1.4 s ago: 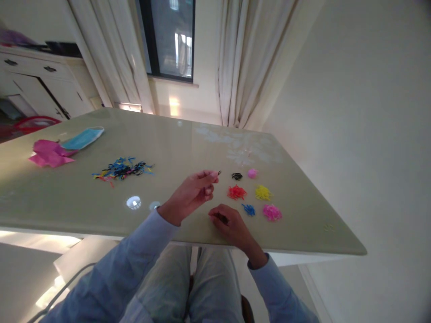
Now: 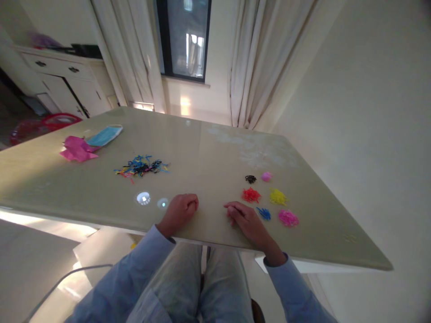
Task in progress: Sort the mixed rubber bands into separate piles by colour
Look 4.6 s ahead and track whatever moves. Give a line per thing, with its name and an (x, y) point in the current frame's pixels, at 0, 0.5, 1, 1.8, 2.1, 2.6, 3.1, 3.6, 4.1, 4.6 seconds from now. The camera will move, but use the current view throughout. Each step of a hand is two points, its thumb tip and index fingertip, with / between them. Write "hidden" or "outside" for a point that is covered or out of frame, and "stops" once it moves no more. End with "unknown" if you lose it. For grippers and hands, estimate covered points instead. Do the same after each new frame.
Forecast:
black rubber band: hidden hidden hidden (173, 165) (189, 168) (226, 179) (254, 178) hidden hidden hidden
left hand: (194, 203)/(196, 210) (192, 201)/(197, 206) (193, 201)/(200, 205) (193, 199)/(199, 203) (193, 199)/(199, 203) (192, 199)/(198, 203) (192, 199)/(197, 203) (191, 199)/(197, 201) (159, 184)/(160, 179) (154, 171)/(155, 174)
right hand: (229, 207)/(223, 208) (184, 168)/(179, 165) (173, 163)/(171, 164) (179, 165)/(177, 168) (189, 171)/(192, 177) (229, 181)/(231, 186) (257, 178)/(256, 182) (234, 207)/(232, 210) (238, 211)/(234, 214) (236, 213)/(233, 215)

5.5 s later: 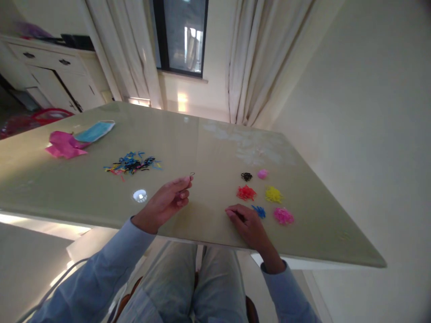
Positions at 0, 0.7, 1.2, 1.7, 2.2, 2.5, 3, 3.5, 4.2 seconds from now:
black rubber band: (193, 175) (245, 175) hidden hidden hidden hidden hidden hidden hidden
left hand: (192, 180)/(192, 180) (244, 175)/(243, 179) (226, 181)/(228, 182) (190, 201)/(195, 202) (187, 203)/(191, 206) (184, 200)/(188, 203) (185, 201)/(189, 206) (186, 200)/(190, 205) (185, 196)/(190, 195)
right hand: (229, 211)/(226, 214) (229, 212)/(225, 214) (229, 212)/(225, 213) (210, 198)/(208, 195) (153, 171)/(153, 171) (149, 168)/(150, 170) (148, 169)/(148, 172) (145, 171)/(146, 174) (168, 171)/(170, 171)

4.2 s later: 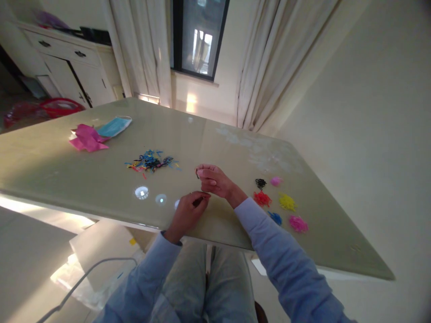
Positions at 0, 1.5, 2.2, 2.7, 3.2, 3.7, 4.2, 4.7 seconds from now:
black rubber band: (197, 173) (261, 183) hidden hidden hidden hidden hidden hidden
left hand: (206, 198)/(210, 198) (208, 199)/(207, 197) (209, 199)/(208, 197) (209, 199)/(208, 198) (187, 184)/(187, 183) (151, 172)/(153, 170) (149, 170)/(151, 173) (145, 171)/(148, 168)
right hand: (197, 173)/(197, 173) (261, 187)/(261, 184) (263, 184)/(263, 184) (267, 197)/(266, 198) (249, 220)/(246, 221) stops

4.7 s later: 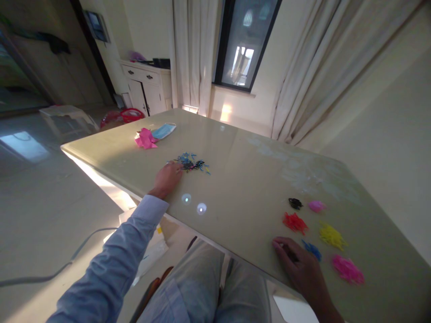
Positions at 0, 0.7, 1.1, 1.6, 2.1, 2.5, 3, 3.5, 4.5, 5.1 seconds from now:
black rubber band: hidden hidden hidden (203, 173) (241, 190) (280, 193) (292, 200) hidden hidden hidden
left hand: (181, 170)/(183, 168) (185, 171)/(187, 173) (184, 168)/(187, 169) (198, 173)/(198, 172) (238, 190)/(235, 189) (277, 191)/(274, 194) (289, 199)/(289, 205) (258, 203)/(259, 203) (227, 209)/(232, 209) (226, 208)/(231, 211)
right hand: (276, 243)/(274, 244) (276, 244)/(274, 244) (276, 243)/(274, 244) (275, 243)/(273, 244) (276, 243)/(270, 243) (273, 243)/(268, 242) (273, 245)/(268, 243) (276, 243)/(271, 243) (197, 171)/(195, 171) (198, 168)/(198, 171)

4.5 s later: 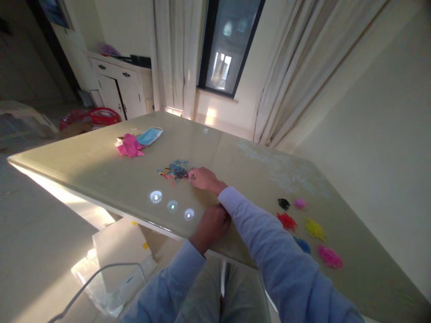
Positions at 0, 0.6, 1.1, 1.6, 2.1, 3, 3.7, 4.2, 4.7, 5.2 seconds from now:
black rubber band: hidden hidden hidden (207, 181) (255, 194) hidden hidden hidden hidden hidden
left hand: (226, 216)/(230, 215) (225, 215)/(230, 217) (225, 215)/(230, 218) (228, 213)/(233, 214) (229, 213)/(231, 213) (229, 212)/(229, 213) (187, 179)/(188, 176) unknown
right hand: (192, 179)/(189, 179) (193, 176)/(192, 179) (193, 178)/(191, 181) (210, 183)/(209, 184) (260, 197)/(258, 198) (292, 220)/(285, 218) (288, 249)/(279, 244) stops

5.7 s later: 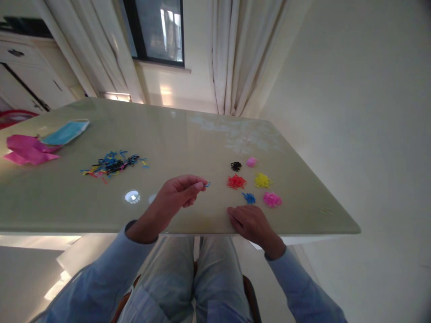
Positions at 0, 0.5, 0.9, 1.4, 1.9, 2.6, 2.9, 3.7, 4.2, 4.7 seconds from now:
blue rubber band: (207, 184) (248, 197) hidden hidden hidden hidden hidden hidden hidden hidden
blue rubber band: hidden hidden hidden hidden hidden (145, 161) (155, 179) (217, 182) (248, 198) hidden
left hand: (204, 185)/(206, 185) (244, 194)/(248, 197) (243, 197)/(246, 198) (196, 199)/(198, 200) (188, 203)/(191, 205) (186, 205)/(191, 208) (187, 204)/(192, 206) (187, 201)/(190, 202) stops
right hand: (231, 215)/(228, 214) (231, 224)/(233, 229) (232, 223)/(233, 227) (234, 217)/(228, 215) (167, 174)/(165, 170) (151, 166)/(150, 170) (156, 179)/(159, 183) (215, 186)/(215, 192) (249, 201)/(248, 204) (246, 202)/(244, 202)

